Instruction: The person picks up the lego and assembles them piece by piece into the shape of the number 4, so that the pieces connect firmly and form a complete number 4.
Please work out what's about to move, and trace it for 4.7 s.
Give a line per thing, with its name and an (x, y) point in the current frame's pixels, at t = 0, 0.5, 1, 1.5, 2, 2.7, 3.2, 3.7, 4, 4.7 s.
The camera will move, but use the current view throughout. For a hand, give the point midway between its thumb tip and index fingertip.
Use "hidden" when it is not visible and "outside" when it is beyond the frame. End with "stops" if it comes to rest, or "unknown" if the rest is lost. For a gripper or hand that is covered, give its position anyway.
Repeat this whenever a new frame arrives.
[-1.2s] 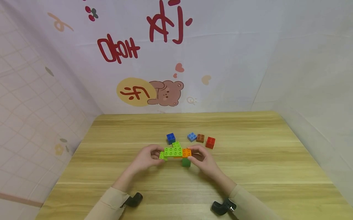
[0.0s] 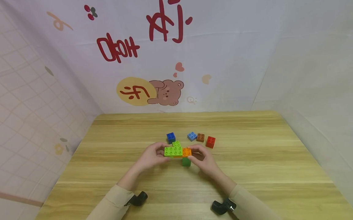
left hand: (171, 155) (171, 150) (171, 151) (171, 151) (171, 150) (169, 144) (175, 143) (177, 143) (178, 144) (175, 146)

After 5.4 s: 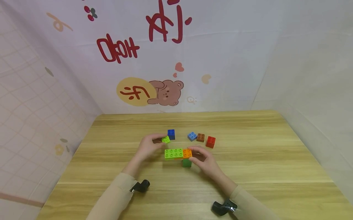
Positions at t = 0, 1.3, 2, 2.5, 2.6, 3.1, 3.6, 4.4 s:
small lime green square brick: (166, 140) (184, 146) (187, 151) stops
left hand: (166, 141) (185, 148) (189, 153) stops

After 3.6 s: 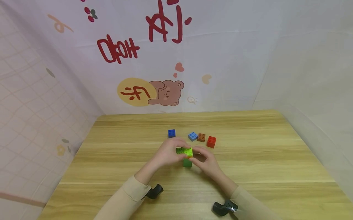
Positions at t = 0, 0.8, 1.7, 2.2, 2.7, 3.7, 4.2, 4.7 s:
left hand: (190, 153) (190, 153) (189, 153) (189, 154) (190, 154) (187, 153) (174, 153) (171, 153)

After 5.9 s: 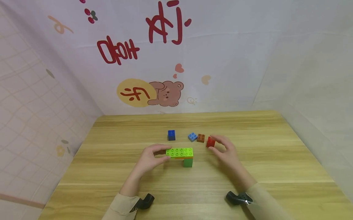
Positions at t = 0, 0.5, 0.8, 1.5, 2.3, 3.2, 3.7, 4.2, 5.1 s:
red square brick: (211, 142) (211, 142) (211, 142) (211, 143) (205, 146) (194, 145) (189, 148) stops
right hand: (211, 144) (213, 141) (214, 141) (214, 142) (208, 144) (196, 145) (191, 148) stops

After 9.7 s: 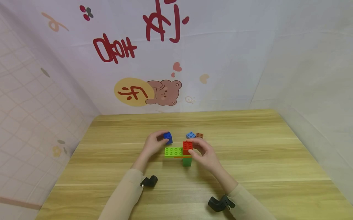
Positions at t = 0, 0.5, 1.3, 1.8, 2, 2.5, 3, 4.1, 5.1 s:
dark blue square brick: (168, 138) (163, 135) (166, 140) (168, 146) stops
left hand: (168, 136) (164, 133) (166, 138) (170, 144) (170, 145) (171, 146) (173, 149) stops

